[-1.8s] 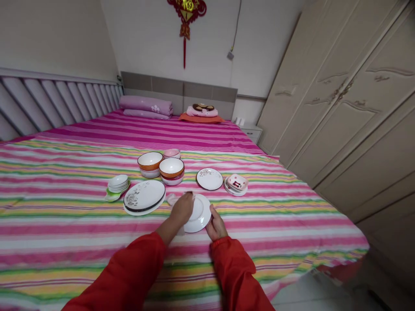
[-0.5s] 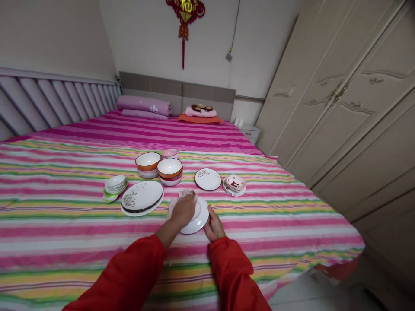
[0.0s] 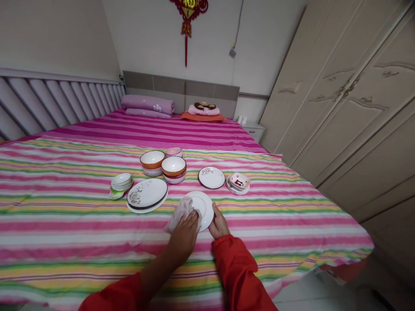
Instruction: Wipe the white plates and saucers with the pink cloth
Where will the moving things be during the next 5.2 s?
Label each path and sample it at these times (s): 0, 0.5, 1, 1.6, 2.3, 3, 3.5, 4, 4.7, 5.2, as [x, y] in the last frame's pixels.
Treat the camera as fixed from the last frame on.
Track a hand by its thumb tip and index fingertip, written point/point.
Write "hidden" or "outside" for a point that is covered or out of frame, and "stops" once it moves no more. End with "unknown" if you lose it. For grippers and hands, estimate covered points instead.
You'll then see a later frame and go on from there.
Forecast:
pale pink cloth: [182, 214] [177, 204] [182, 215] [173, 207] [188, 204] [177, 218] [171, 207] [178, 221] [176, 230] [175, 237]
white floral plate with dark rim: [196, 212] [196, 212] [196, 210] [195, 213] [198, 212] [197, 211] [196, 211] [197, 210] [186, 197] [193, 207]
left hand: [196, 228]/[200, 215] [187, 211]/[188, 202] [208, 223]/[212, 211] [185, 207]/[187, 199] [208, 206]/[211, 198] [196, 228]/[202, 216] [191, 204]/[191, 196] [202, 234]/[205, 218] [176, 204]/[179, 195] [182, 207]/[182, 207]

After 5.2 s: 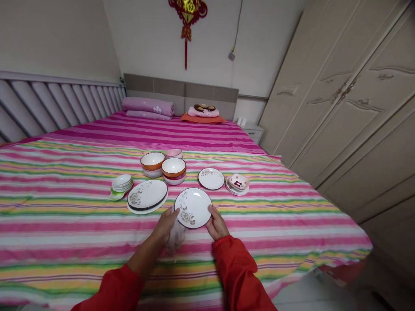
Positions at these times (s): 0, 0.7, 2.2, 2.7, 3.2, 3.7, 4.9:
pale pink cloth: [175, 238] [178, 213] [188, 212] [189, 212] [189, 220] [199, 213] [178, 222]
left hand: [183, 208]/[182, 208] [196, 216]/[196, 195] [195, 195]/[186, 186] [195, 194]/[186, 188] [194, 197]/[190, 186] [200, 230]/[204, 213] [177, 208]/[178, 196]

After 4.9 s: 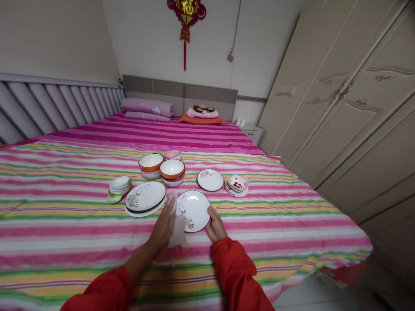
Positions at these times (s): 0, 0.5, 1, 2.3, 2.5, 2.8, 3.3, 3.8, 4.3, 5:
pale pink cloth: [176, 225] [172, 229] [167, 233] [169, 233] [169, 233] [170, 234] [168, 236] [169, 235] [168, 240] [183, 208]
white floral plate with dark rim: [193, 212] [198, 214] [188, 215] [212, 181] stops
white floral plate with dark rim: [145, 196] [145, 196] [145, 196] [145, 196] [145, 196] [145, 196] [146, 196] [148, 197] [179, 207] [185, 213]
right hand: [209, 206]/[205, 202] [209, 206]/[203, 207] [205, 205]/[203, 212] [214, 188]/[218, 189] [212, 188]/[218, 191] [203, 186]/[205, 193] [157, 197]/[165, 200] [165, 198]/[166, 198] [192, 211]/[195, 204] [198, 213]/[199, 205]

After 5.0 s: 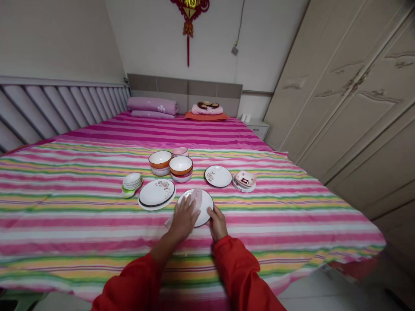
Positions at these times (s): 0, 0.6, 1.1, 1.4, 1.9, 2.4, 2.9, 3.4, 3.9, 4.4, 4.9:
pale pink cloth: [193, 203] [204, 203] [189, 216] [202, 212] [186, 201] [205, 211] [194, 195] [194, 217] [204, 203] [184, 213] [205, 215]
left hand: [195, 209]/[194, 198] [203, 207]/[204, 198] [188, 229]/[191, 217] [206, 221]/[209, 210] [188, 208]/[188, 199] [203, 225]/[207, 214] [196, 203]/[196, 194] [191, 229]/[194, 216] [204, 206]/[204, 196] [185, 214]/[185, 205] [208, 215]/[209, 206]

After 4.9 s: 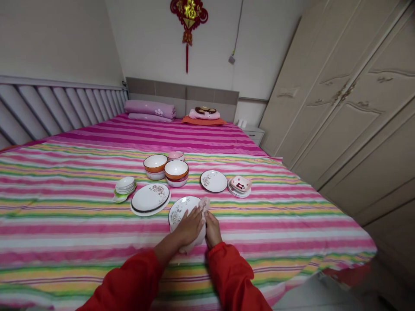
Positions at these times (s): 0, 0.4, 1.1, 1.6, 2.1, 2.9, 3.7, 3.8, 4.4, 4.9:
pale pink cloth: [200, 221] [186, 209] [200, 223] [187, 210] [190, 230] [183, 218] [175, 235] [173, 229] [180, 205] [204, 206]
white floral plate with dark rim: [187, 215] [189, 216] [187, 216] [189, 216] [188, 217] [189, 215] [187, 217] [186, 217] [192, 208] [193, 211]
left hand: [204, 221]/[205, 211] [189, 209]/[189, 200] [200, 230]/[203, 220] [190, 209]/[188, 201] [187, 238]/[191, 226] [183, 217]/[182, 207] [173, 235]/[182, 226] [173, 228]/[180, 221] [184, 192]/[183, 190] [208, 212]/[209, 198]

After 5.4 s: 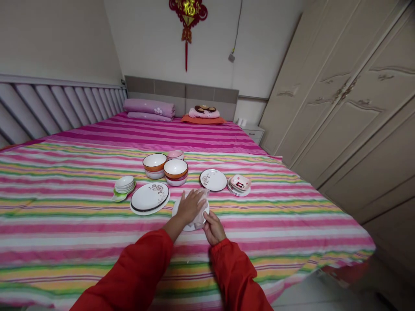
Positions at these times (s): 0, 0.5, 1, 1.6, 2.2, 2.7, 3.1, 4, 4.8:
pale pink cloth: [200, 212] [181, 224] [202, 225] [192, 206] [201, 218] [190, 213] [200, 218] [192, 221] [191, 214]
left hand: [204, 201]/[205, 192] [178, 225]/[177, 215] [192, 234]/[200, 222] [187, 204]/[189, 196] [198, 217]/[201, 206] [183, 215]/[183, 205] [196, 223]/[198, 210] [184, 231]/[189, 216] [186, 210]/[187, 200]

